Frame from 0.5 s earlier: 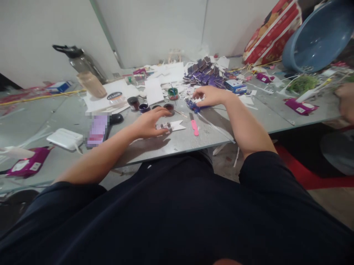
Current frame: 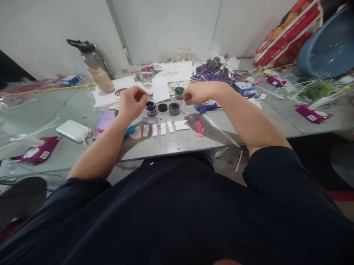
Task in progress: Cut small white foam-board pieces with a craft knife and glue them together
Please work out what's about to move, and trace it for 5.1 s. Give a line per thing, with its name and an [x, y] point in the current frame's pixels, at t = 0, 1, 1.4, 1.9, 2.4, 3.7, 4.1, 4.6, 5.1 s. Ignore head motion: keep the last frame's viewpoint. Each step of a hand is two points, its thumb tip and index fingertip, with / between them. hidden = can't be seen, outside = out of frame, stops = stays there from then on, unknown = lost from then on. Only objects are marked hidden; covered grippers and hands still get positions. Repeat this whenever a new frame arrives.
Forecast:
thin blue paintbrush: [179, 87] [179, 87] [179, 87] [179, 87] [179, 87] [203, 78] [204, 81] [188, 79] [192, 82]
left hand: [144, 96]/[145, 95] [149, 111]/[150, 111] [146, 111]/[140, 108] [141, 103]/[138, 104] [151, 151]/[159, 150] [148, 143]/[152, 147] [159, 123]/[162, 124] [152, 123]/[152, 127] [131, 105]/[135, 107]
right hand: [187, 103]/[187, 103] [172, 101]/[170, 102] [180, 97]/[175, 96] [186, 97]/[186, 96] [180, 97]/[178, 94] [206, 64]/[209, 76] [208, 81]/[207, 92] [201, 85]/[200, 92] [201, 83]/[206, 93]

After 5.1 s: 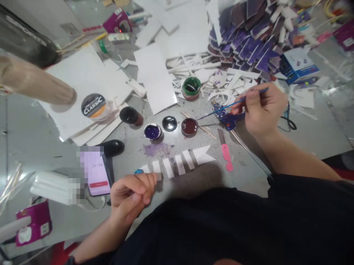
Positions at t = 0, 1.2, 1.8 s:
thin blue paintbrush: [233, 104] [239, 110] [246, 105]
left hand: [139, 196]/[148, 199] [215, 181]/[223, 183] [208, 188]/[222, 190]
right hand: [246, 97]/[242, 100] [239, 102]/[244, 104] [248, 95]/[251, 93]

